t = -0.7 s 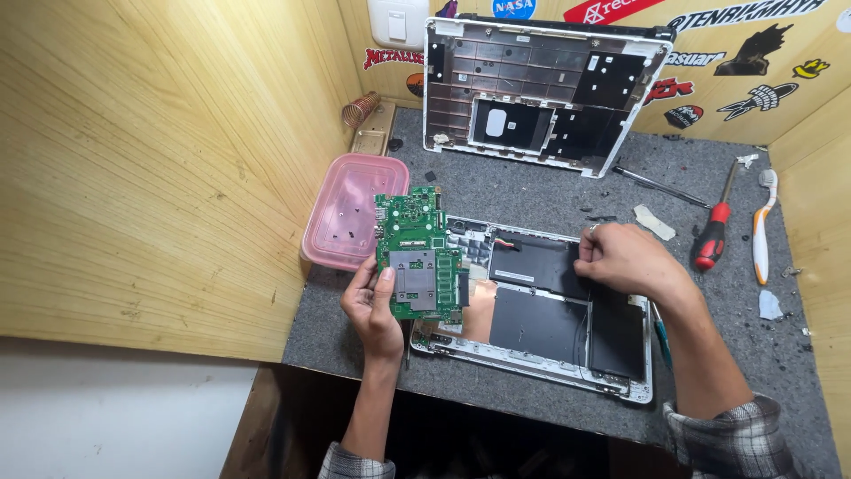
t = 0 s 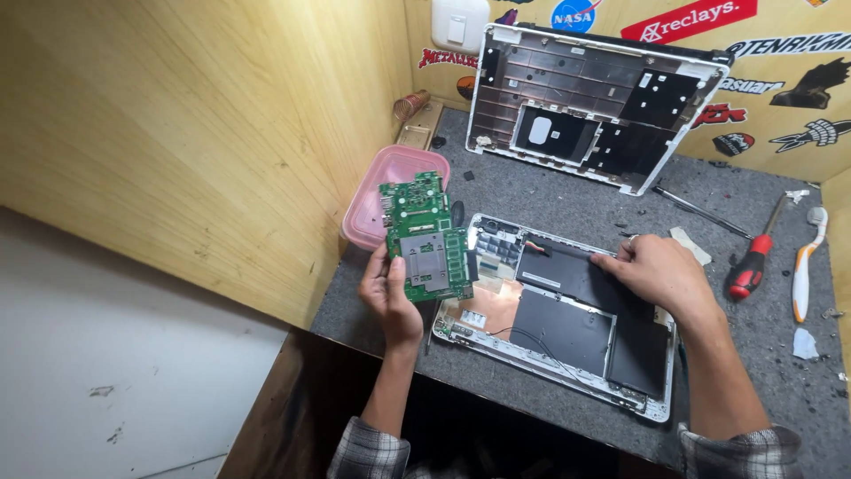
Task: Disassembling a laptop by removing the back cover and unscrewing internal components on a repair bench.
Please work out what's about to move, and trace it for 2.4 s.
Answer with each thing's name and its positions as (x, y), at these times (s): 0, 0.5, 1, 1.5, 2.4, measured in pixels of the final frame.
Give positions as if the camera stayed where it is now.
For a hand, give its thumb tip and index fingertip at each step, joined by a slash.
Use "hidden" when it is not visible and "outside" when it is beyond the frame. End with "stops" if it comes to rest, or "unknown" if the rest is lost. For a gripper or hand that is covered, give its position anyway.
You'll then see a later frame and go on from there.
green laptop motherboard: (425, 239) (465, 265) (464, 260) (414, 180) (405, 191)
left hand: (397, 261)/(401, 240) (431, 266)/(438, 268) (429, 264)/(435, 264) (379, 176)/(384, 171) (376, 181)/(363, 177)
right hand: (593, 255)/(632, 281) (599, 232)/(616, 260) (573, 250)/(584, 263) (566, 257)/(578, 265) (563, 254)/(579, 264)

